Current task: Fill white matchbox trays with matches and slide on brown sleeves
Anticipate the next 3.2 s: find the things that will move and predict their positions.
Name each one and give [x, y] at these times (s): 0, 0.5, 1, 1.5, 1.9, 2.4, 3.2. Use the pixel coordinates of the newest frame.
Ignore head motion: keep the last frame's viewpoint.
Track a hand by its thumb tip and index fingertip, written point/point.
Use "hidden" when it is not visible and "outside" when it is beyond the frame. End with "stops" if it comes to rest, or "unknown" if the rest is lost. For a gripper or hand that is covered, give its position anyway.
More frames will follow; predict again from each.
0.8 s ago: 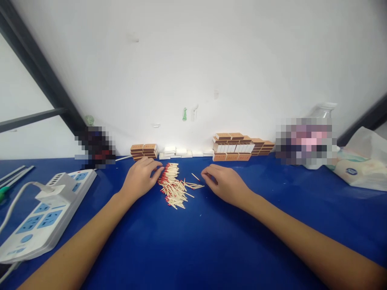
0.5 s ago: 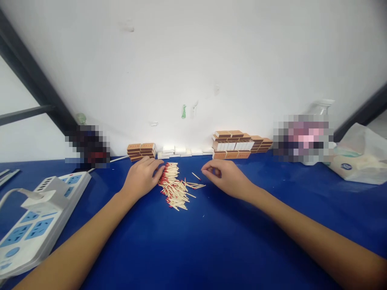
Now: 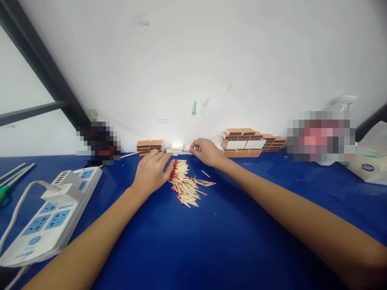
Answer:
white matchbox tray: [189, 147] [188, 148] [197, 172] [188, 163] [192, 170] [195, 171] [194, 172]
left hand: [173, 160]/[173, 156] [179, 165]/[180, 161] [197, 182]/[199, 165] [188, 170]/[186, 158] [192, 176]/[192, 164] [193, 179]/[194, 166] [193, 179]/[196, 166]
right hand: [192, 150]/[192, 151] [191, 151]/[190, 151] [206, 179]/[202, 182] [208, 184]/[208, 182] [208, 183]/[212, 185] [212, 183]/[214, 185] [216, 184]/[219, 188]

